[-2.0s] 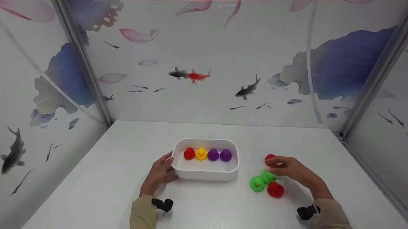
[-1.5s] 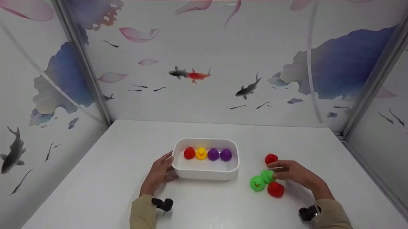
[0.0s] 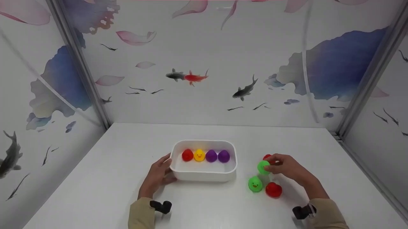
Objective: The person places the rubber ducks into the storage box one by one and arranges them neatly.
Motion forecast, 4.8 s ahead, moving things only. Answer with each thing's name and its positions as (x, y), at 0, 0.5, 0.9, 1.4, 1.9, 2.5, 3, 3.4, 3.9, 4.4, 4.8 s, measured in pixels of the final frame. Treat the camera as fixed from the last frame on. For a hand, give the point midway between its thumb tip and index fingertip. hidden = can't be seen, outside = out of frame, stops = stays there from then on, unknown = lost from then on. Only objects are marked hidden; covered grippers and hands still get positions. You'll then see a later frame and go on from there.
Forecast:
green rubber duck: (264, 167) (257, 162) (250, 159) (229, 153) (208, 151) (192, 154) (188, 160) (184, 164) stops
right hand: (266, 166) (258, 160) (250, 157) (230, 151) (207, 150) (192, 153) (189, 158) (185, 162) (185, 165) (187, 161) (198, 159)

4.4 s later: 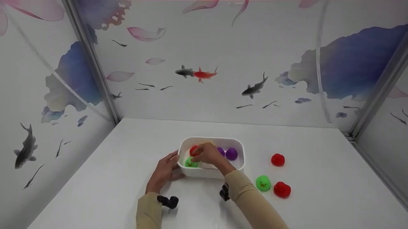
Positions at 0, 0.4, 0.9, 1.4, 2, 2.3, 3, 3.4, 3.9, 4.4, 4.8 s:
green rubber duck: (263, 183) (263, 183) (263, 183) (263, 183) (263, 183) (263, 183) (264, 184) (264, 184) (260, 175) (255, 168) (245, 161)
right hand: (195, 158) (206, 157) (226, 169) (250, 170) (260, 171) (262, 175) (264, 181) (263, 180) (261, 173) (256, 165) (247, 158)

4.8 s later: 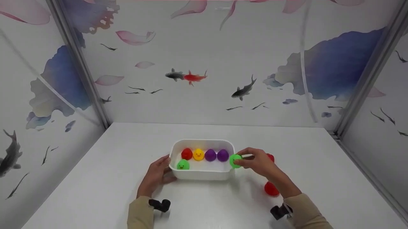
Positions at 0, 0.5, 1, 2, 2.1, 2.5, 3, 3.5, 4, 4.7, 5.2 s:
green rubber duck: (235, 161) (222, 156) (210, 157) (198, 163) stops
right hand: (238, 158) (224, 154) (212, 154) (199, 161) (199, 162) (200, 163) (198, 163) (199, 160) (208, 155) (244, 151) (258, 161)

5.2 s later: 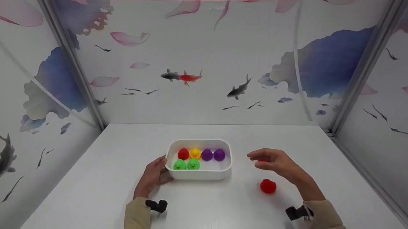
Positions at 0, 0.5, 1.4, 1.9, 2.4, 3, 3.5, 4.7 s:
red rubber duck: (268, 186) (268, 186) (267, 186) (268, 186) (266, 184) (262, 177) (258, 168) (242, 163)
right hand: (254, 159) (262, 169) (267, 182) (267, 183) (266, 181) (263, 174) (259, 166) (244, 161)

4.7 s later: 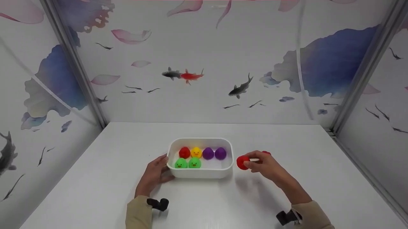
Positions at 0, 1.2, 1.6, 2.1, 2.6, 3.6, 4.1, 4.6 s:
red rubber duck: (244, 162) (219, 155) (213, 156) (209, 160) (208, 163) stops
right hand: (246, 160) (221, 152) (215, 154) (211, 158) (209, 161) (210, 159) (222, 151) (245, 141)

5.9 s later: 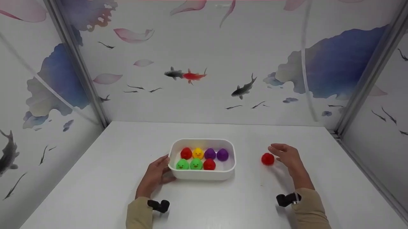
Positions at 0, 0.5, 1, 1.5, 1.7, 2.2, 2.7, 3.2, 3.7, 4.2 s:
red rubber duck: (268, 159) (268, 159) (268, 159) (268, 159) (268, 159) (267, 155) (262, 148) (252, 144) (239, 147) (230, 151)
right hand: (272, 146) (271, 150) (270, 154) (269, 155) (269, 156) (269, 153) (262, 145) (254, 141) (241, 145) (232, 149)

